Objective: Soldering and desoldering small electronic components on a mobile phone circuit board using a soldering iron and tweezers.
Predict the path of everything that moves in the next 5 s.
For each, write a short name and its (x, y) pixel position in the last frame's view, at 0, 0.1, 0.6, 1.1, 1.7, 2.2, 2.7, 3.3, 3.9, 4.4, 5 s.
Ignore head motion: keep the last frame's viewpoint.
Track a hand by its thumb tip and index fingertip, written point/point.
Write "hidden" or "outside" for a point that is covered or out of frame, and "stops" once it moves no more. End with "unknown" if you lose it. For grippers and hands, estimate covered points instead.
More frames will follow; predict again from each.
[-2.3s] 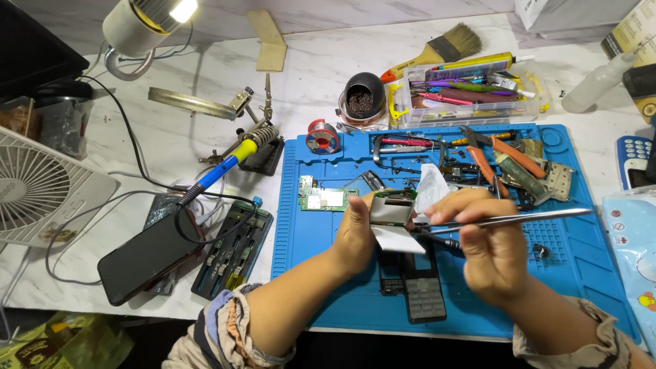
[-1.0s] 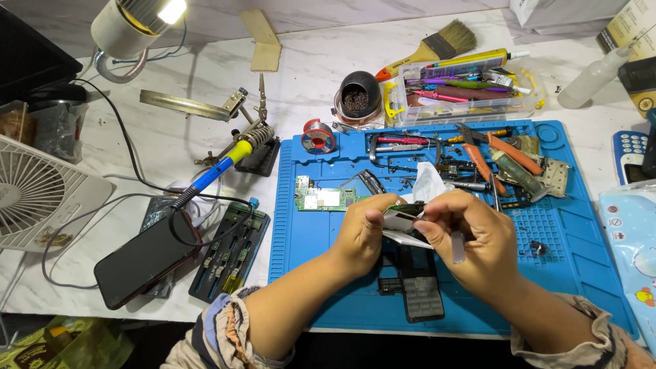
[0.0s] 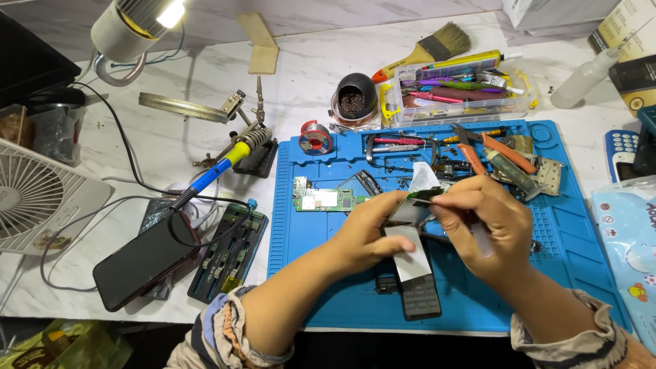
green circuit board with white display panel: (414, 220) (413, 222) (414, 229) (411, 223) (412, 235) (408, 236) (407, 229) (406, 223) (401, 231) (400, 245) (401, 213)
long metal tweezers: (480, 236) (475, 260) (533, 234) (538, 272) (539, 256) (529, 235) (517, 227) (502, 248) (493, 268) (437, 299) (428, 291)
silver metal display frame: (408, 212) (404, 219) (412, 222) (409, 215) (414, 230) (410, 238) (408, 228) (401, 226) (395, 238) (392, 247) (398, 218)
left hand: (408, 249)/(421, 203) (390, 238)/(415, 212) (392, 239)/(416, 215) (392, 229)/(416, 214) (392, 237)/(411, 237) (382, 221)/(406, 249) (378, 214)/(425, 249) (372, 206)/(413, 248) (360, 214)/(413, 252) (359, 222)/(412, 259) (372, 212)/(385, 234)
right hand: (435, 201)/(435, 200) (428, 222)/(435, 213) (482, 226)/(503, 211) (470, 250)/(479, 243) (460, 243)/(465, 239) (458, 230)/(466, 228) (456, 223)/(461, 220) (436, 235)/(433, 245) (432, 242)/(432, 251) (420, 281)/(426, 295) (397, 271)/(414, 222)

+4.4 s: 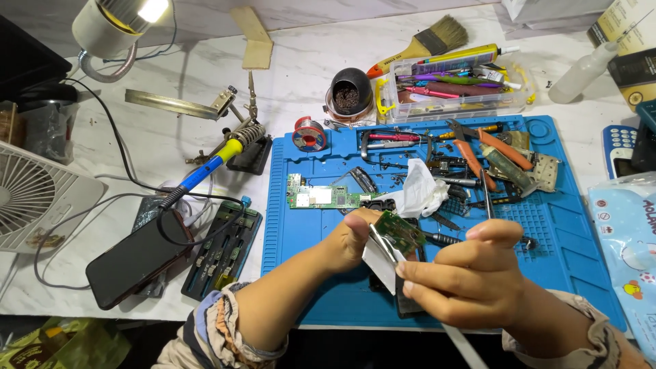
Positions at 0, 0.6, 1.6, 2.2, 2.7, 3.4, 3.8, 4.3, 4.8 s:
green circuit board with white display panel: (394, 244) (395, 211) (398, 230) (365, 205) (357, 208) (394, 206) (384, 200) (384, 203) (386, 188)
long metal tweezers: (430, 299) (423, 290) (400, 294) (397, 313) (396, 315) (440, 237) (467, 234) (477, 238) (507, 193)
silver metal display frame: (385, 246) (391, 216) (387, 227) (394, 243) (382, 244) (406, 217) (421, 204) (421, 196) (428, 189)
left hand: (351, 221)/(407, 257) (365, 211)/(379, 232) (390, 251)/(407, 218) (351, 204)/(389, 215) (336, 212)/(382, 217) (387, 199)/(400, 222) (400, 228)/(394, 172) (408, 228)/(389, 182) (394, 203)/(376, 167)
right hand: (413, 281)/(419, 295) (391, 270)/(408, 220) (399, 246)/(411, 252) (404, 264)/(404, 266) (396, 261)/(397, 259) (403, 227)/(415, 193) (433, 204)/(435, 211) (435, 216)/(441, 178) (463, 169)/(474, 170)

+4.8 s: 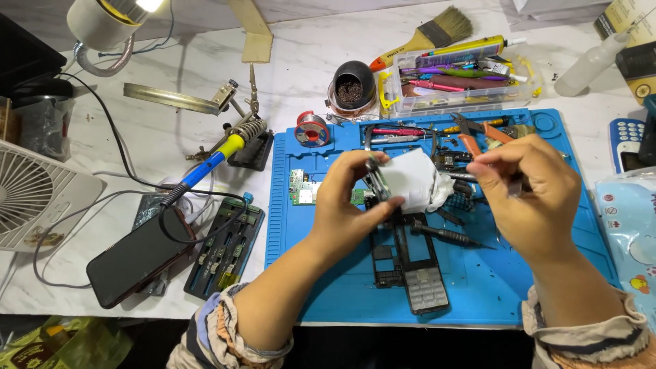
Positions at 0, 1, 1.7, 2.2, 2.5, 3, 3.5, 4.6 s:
green circuit board with white display panel: (392, 182) (378, 190) (416, 250) (418, 254) (403, 226) (355, 187) (348, 173) (401, 266)
long metal tweezers: (515, 187) (447, 178) (480, 271) (486, 251) (464, 174) (445, 170) (451, 170) (451, 170)
silver metal display frame: (434, 183) (444, 169) stops
black phone housing with keypad: (415, 264) (415, 264) (415, 264) (415, 264) (415, 264) (415, 264) (400, 269) (588, 163)
left hand: (399, 197)/(382, 161) (395, 218)/(389, 169) (408, 290)/(439, 249) (407, 286)/(446, 247) (397, 218)/(428, 192) (321, 151)/(375, 157) (339, 159)/(356, 143) (382, 241)/(381, 227)
right hand: (470, 162)/(482, 164) (448, 185)/(456, 142) (436, 221)/(436, 205) (445, 212)/(444, 213) (460, 184)/(478, 147) (444, 161)/(452, 164) (377, 240)/(395, 204) (600, 178)/(618, 172)

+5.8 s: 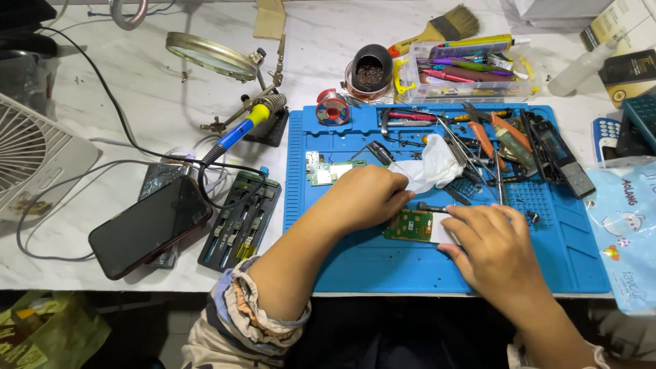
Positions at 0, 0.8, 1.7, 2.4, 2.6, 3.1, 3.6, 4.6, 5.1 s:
green circuit board with white display panel: (422, 227) (408, 210) (414, 215) (412, 232) (398, 222) stops
blue and yellow soldering iron: (242, 130) (242, 130) (287, 210) (352, 140) (363, 139) (363, 140) stops
left hand: (410, 194)/(386, 203) (267, 153)/(257, 159) (264, 244)/(276, 207) (339, 98)/(341, 105) (356, 100)/(356, 114) (349, 101)/(361, 116) (353, 100)/(350, 104) stops
right hand: (440, 244)/(445, 224) (419, 233)/(425, 214) (429, 233)/(436, 216) (436, 283)/(427, 259) (417, 285)/(409, 271) (408, 278)/(394, 265) (414, 272)/(401, 265) (411, 271)/(406, 265) (413, 270)/(407, 266)

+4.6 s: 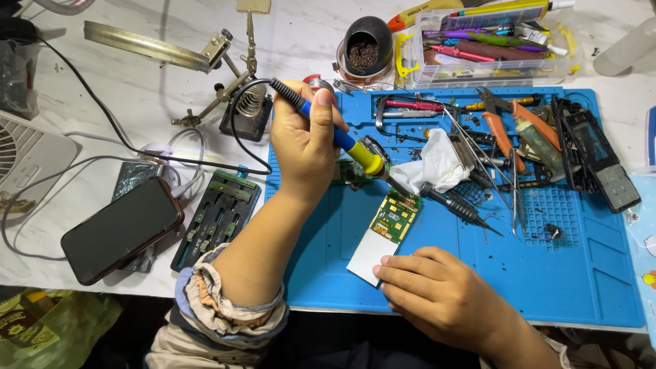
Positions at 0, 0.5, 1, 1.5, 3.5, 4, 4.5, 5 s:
blue and yellow soldering iron: (346, 142) (350, 142) (348, 140) (348, 140) (330, 118) (298, 106) (252, 114) (273, 122)
left hand: (320, 95)/(317, 102) (328, 95)/(325, 102) (326, 93)/(325, 102) (325, 91)/(324, 101) (298, 87)/(298, 94) (253, 106)/(253, 94) (249, 145)/(230, 132) (234, 116)/(243, 107)

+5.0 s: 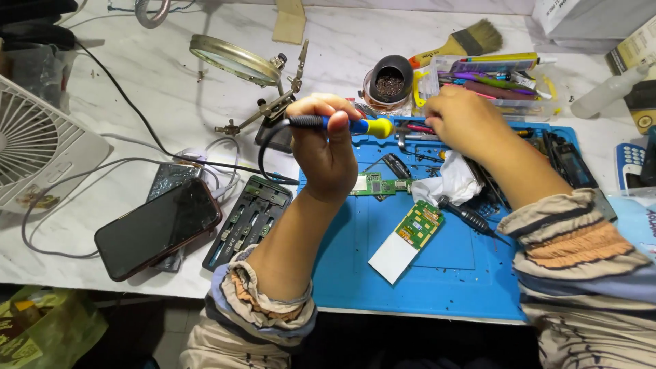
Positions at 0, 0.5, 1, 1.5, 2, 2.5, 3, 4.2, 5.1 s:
blue and yellow soldering iron: (359, 126) (383, 148) (388, 145) (395, 145) (389, 146) (386, 144) stops
thin solder wire: hidden (401, 125) (396, 147) (399, 148) stops
left hand: (342, 116)/(337, 112) (375, 100)/(376, 115) (379, 104)/(374, 116) (382, 104)/(379, 112) (379, 108)/(375, 118) (376, 105)/(372, 115) (378, 107)/(374, 116) stops
right hand: (432, 121)/(432, 118) (428, 155)/(427, 156) (423, 172)/(424, 171) (423, 181)/(423, 181) stops

